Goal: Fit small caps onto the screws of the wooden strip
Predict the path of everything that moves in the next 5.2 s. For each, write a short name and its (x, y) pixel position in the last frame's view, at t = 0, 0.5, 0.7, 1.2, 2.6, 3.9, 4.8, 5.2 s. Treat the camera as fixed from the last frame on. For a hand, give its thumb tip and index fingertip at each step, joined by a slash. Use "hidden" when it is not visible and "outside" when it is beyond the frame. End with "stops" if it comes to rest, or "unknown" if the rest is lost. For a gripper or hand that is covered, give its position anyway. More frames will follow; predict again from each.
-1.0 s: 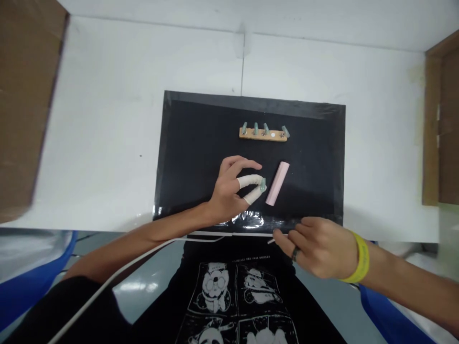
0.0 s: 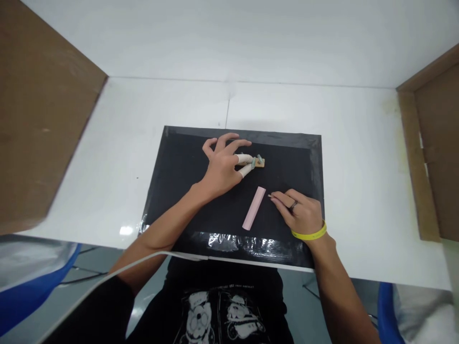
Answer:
teal nail-shaped cap on metal base: (254, 162) (254, 160) (253, 159) (243, 159) (112, 260) (99, 253) (177, 210) (204, 208)
thin metal tool: (271, 196) (271, 197) (270, 197) (270, 196) outside (260, 310) (351, 321) outside
left hand: (249, 162)/(252, 164) (247, 160)/(250, 163) (246, 159)/(249, 162) (241, 162)/(242, 162) (117, 324)/(221, 267) (83, 268)/(184, 238) (181, 209)/(247, 176) (203, 220)/(235, 226)
right hand: (274, 198)/(271, 195) (274, 198)/(271, 194) (273, 198)/(270, 195) (274, 198)/(270, 194) outside (259, 327)/(238, 331) (359, 330)/(339, 338) outside

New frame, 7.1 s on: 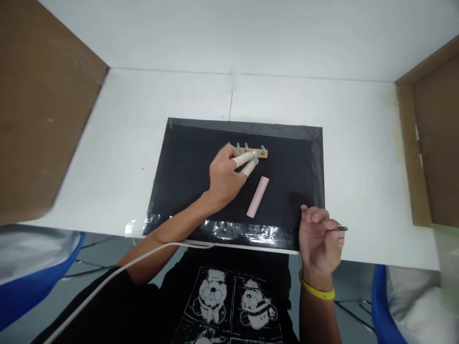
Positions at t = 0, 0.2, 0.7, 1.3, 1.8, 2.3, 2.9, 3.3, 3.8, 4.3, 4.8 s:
teal nail-shaped cap on metal base: (255, 160) (258, 162) (259, 155) (260, 150) stops
thin metal tool: (339, 228) (339, 226) (335, 218) (330, 217) (330, 218) (330, 218) (329, 218) (327, 217) (296, 212) (258, 189) (221, 181)
left hand: (253, 159)/(252, 156) (256, 164)/(255, 159) (253, 164)/(254, 156) (250, 163)/(253, 159) (255, 157)/(254, 158) (255, 156)/(251, 154) (251, 166)/(251, 171) (229, 161)/(220, 139) (129, 166)/(206, 135) (222, 336)/(258, 217) outside/(231, 257)
right hand: (333, 233)/(323, 230) (332, 230)/(323, 226) (329, 222)/(321, 218) (325, 222)/(317, 220) (326, 222)/(317, 220) (325, 223)/(316, 220) (325, 224)/(315, 222) (322, 220)/(313, 222) (284, 210)/(279, 210) (250, 199)/(239, 198) (231, 189)/(228, 182)

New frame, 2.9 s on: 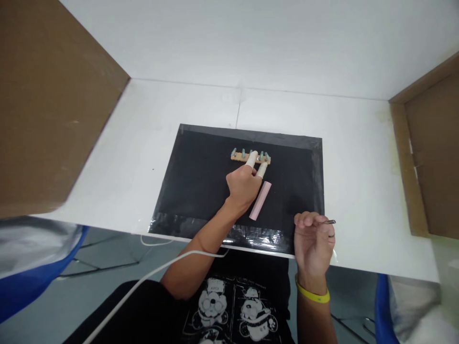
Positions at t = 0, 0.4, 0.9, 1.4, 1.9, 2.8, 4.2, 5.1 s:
thin metal tool: (328, 222) (325, 220) (296, 212) (264, 186) (230, 180) (266, 140) (296, 235) (313, 219)
left hand: (254, 171)/(254, 176) (236, 164)/(228, 144) (157, 162)/(217, 140) (229, 317)/(262, 216) outside/(238, 248) (240, 311)/(266, 216) (260, 283)/(272, 197) unknown
right hand: (323, 227)/(314, 225) (321, 223)/(313, 225) (286, 210)/(281, 210) (257, 195)/(247, 194) (240, 187)/(236, 182) (265, 150)/(260, 152) (285, 237)/(278, 230) (305, 222)/(293, 221)

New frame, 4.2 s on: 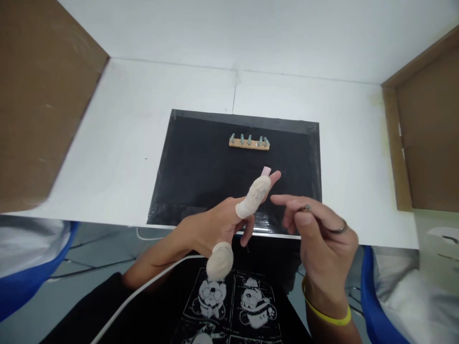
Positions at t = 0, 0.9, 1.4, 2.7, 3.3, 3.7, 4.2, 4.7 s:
thin metal tool: (305, 208) (318, 194) (311, 198) (294, 195) stops
right hand: (293, 212)/(287, 205) (310, 198)/(299, 198) (307, 202)/(301, 199) (293, 198)/(287, 192) stops

